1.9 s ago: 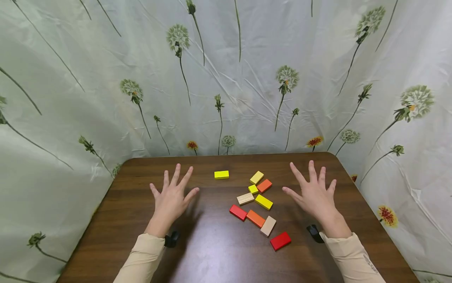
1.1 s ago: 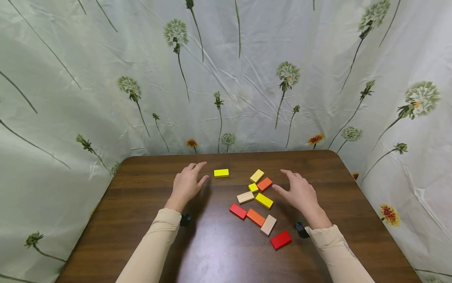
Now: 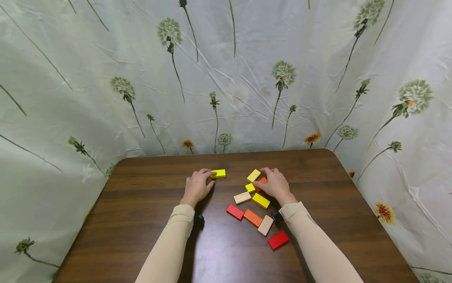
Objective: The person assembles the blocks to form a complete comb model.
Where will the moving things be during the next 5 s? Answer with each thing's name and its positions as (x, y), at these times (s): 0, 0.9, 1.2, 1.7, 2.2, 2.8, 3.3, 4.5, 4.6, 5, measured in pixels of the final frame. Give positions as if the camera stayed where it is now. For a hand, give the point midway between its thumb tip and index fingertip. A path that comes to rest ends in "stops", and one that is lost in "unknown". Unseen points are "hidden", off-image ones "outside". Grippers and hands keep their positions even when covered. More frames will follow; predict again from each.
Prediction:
bright yellow rectangular block: (218, 174) (214, 179) (211, 181) (211, 181) (211, 181) (203, 181) stops
left hand: (213, 178) (209, 185) (208, 188) (204, 181) (207, 181) (199, 182) stops

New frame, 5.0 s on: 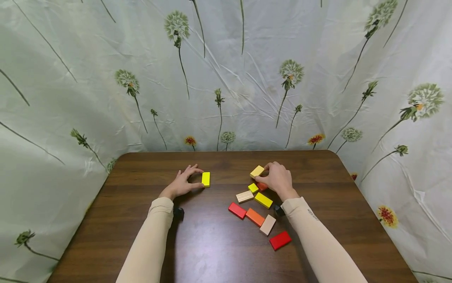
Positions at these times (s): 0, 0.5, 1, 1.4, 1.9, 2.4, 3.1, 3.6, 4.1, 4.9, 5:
pale yellow rectangular block: (257, 172) (244, 175) (228, 187) (219, 195) (213, 199) (210, 199) (209, 198) (209, 196) (206, 194) stops
right hand: (259, 175) (247, 178) (229, 190) (221, 198) (214, 202) (211, 201) (209, 199) (209, 198) (207, 194) stops

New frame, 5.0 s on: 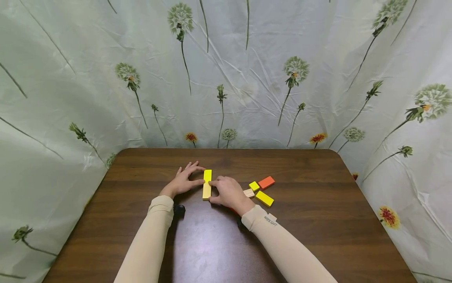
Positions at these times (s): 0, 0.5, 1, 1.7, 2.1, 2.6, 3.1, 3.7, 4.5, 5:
right hand: (206, 192) (206, 191) (206, 192) (206, 191) (206, 192) (217, 186) (243, 176) (267, 184) stops

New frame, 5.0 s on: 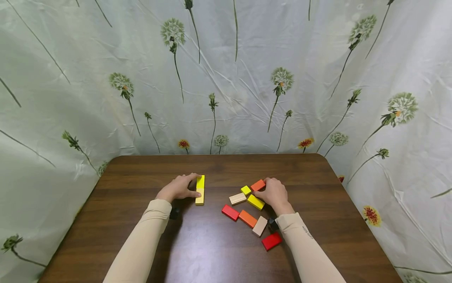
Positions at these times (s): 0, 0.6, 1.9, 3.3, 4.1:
orange rectangular block: (258, 186) (258, 184) (251, 180) (203, 210) (200, 208)
right hand: (258, 189) (259, 188) (252, 184) (204, 211) (200, 209)

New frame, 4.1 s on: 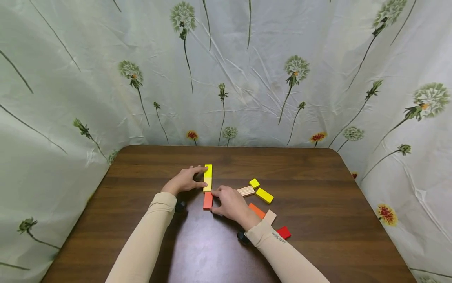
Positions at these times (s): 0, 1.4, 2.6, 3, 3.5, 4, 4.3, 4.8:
right hand: (208, 202) (206, 201) (206, 200) (206, 200) (225, 187) (249, 180) (252, 183) (256, 183)

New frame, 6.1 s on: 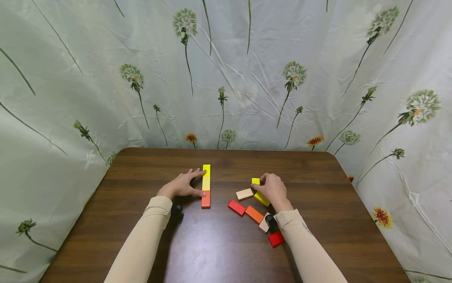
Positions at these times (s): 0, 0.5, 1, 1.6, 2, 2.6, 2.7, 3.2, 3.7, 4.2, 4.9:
small yellow cube: (256, 182) (257, 181) (258, 181) (251, 181) (241, 185) (229, 197) (226, 199) (214, 208) (211, 211) (207, 213) (205, 211)
right hand: (255, 185) (258, 184) (260, 185) (253, 185) (243, 189) (229, 202) (227, 203) (216, 211) (213, 214) (209, 214) (207, 212)

